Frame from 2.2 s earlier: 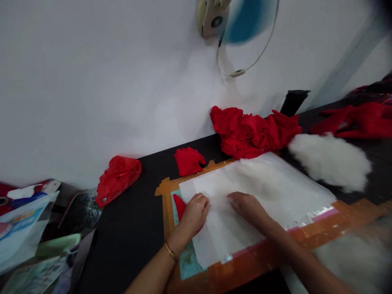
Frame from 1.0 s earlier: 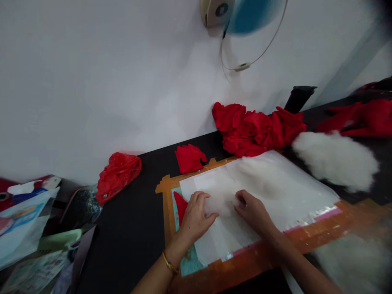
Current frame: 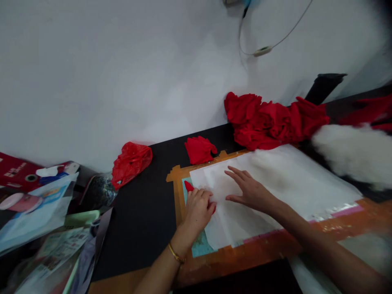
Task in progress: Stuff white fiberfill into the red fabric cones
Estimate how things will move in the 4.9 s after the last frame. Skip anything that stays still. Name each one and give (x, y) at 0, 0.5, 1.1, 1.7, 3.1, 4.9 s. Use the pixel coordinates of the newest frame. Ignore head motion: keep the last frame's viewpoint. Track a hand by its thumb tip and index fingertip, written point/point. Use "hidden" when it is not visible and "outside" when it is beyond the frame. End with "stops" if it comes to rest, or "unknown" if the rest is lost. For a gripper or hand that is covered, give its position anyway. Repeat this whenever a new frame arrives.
red fabric cone: (191, 189) (191, 196) (201, 203) (206, 197) (229, 203) (216, 212)
white fiberfill tuft: (222, 194) (221, 199) (242, 191) (216, 208) (232, 223) (221, 245)
left hand: (214, 203)/(213, 197) (215, 208)/(218, 203) (199, 217)/(205, 208) (203, 198)/(204, 199) (218, 219)/(219, 210) (200, 192)/(201, 196)
right hand: (228, 196)/(225, 172) (231, 197)/(221, 195) (239, 195)/(234, 191) (222, 215)/(215, 208) (220, 204)/(213, 206) (207, 210)/(199, 201)

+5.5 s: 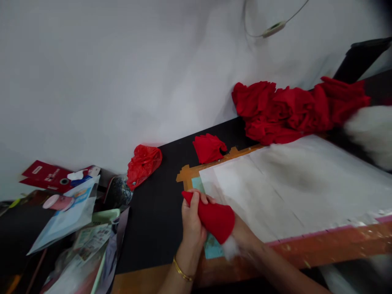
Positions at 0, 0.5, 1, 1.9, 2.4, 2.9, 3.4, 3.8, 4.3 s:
red fabric cone: (214, 216) (205, 208) (211, 206) (215, 212) (198, 203) (212, 212) (214, 215) (213, 211) (211, 209)
white fiberfill tuft: (230, 247) (222, 234) (228, 227) (219, 218) (215, 213) (226, 223) hidden hidden hidden
left hand: (197, 191)/(197, 193) (197, 191)/(197, 194) (200, 192)/(200, 190) (216, 202)/(214, 202) (187, 192)/(196, 192) (202, 198)/(210, 198) (211, 202)/(212, 200) (205, 198)/(211, 197) (214, 200)/(210, 195)
right hand: (210, 210)/(204, 204) (212, 209)/(204, 200) (226, 212)/(220, 207) (216, 227)/(207, 224) (233, 222)/(228, 212) (225, 216)/(218, 213) (219, 226)/(209, 217) (218, 224)/(205, 211) (211, 224)/(202, 210)

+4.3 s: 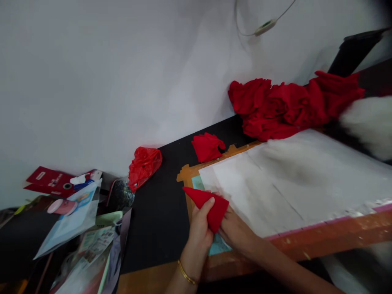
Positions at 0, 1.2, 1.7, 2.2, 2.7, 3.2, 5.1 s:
white fiberfill tuft: hidden hidden hidden (211, 207) (217, 212) hidden hidden
right hand: (211, 221)/(202, 207) (216, 227)/(211, 226) (213, 222)/(212, 221) (230, 204)/(225, 194) (224, 216)/(218, 194) (229, 216)/(223, 203) unknown

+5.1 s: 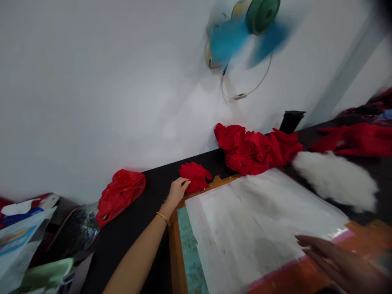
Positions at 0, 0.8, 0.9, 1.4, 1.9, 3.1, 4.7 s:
red fabric cone: (192, 177) (217, 230) (215, 232) (215, 232) (215, 232) (215, 232) (211, 236)
white fiberfill tuft: hidden (248, 189) (241, 195) (236, 204) (226, 218) (229, 231) hidden
left hand: (189, 182)/(190, 183) (224, 222)/(226, 215) (230, 214)/(232, 203) (228, 208)/(231, 209) (220, 213)/(220, 216) (229, 234)/(230, 234) (209, 219)/(203, 210)

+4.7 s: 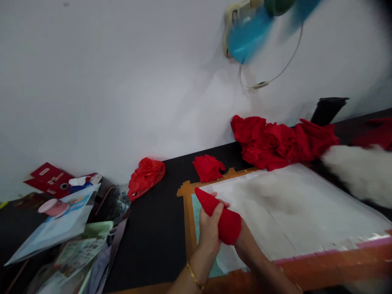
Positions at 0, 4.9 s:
red fabric cone: (220, 216) (228, 237)
left hand: (219, 201)/(214, 194) (226, 215)/(216, 200)

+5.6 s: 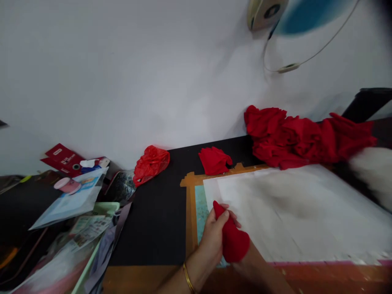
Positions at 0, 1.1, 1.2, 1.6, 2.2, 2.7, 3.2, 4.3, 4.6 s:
red fabric cone: (232, 237) (232, 232) (230, 228) (228, 224) stops
white fiberfill tuft: hidden hidden hidden (278, 185) (274, 211) (251, 191) (234, 190) (250, 199) (248, 195)
left hand: (228, 209)/(227, 208) (220, 200)/(222, 203) (216, 197)/(216, 198) (237, 196)/(239, 189) (267, 206)/(275, 208) (231, 195)/(241, 187) (223, 192)/(227, 194) (241, 199)/(244, 195) (236, 193)/(239, 191)
right hand: (219, 221)/(210, 204) (225, 230)/(211, 216) (225, 231)/(211, 226) (294, 203)/(290, 190) (290, 213)/(270, 195) (304, 195)/(298, 183) (246, 193)/(241, 189) (263, 206)/(259, 204) (268, 206)/(264, 190)

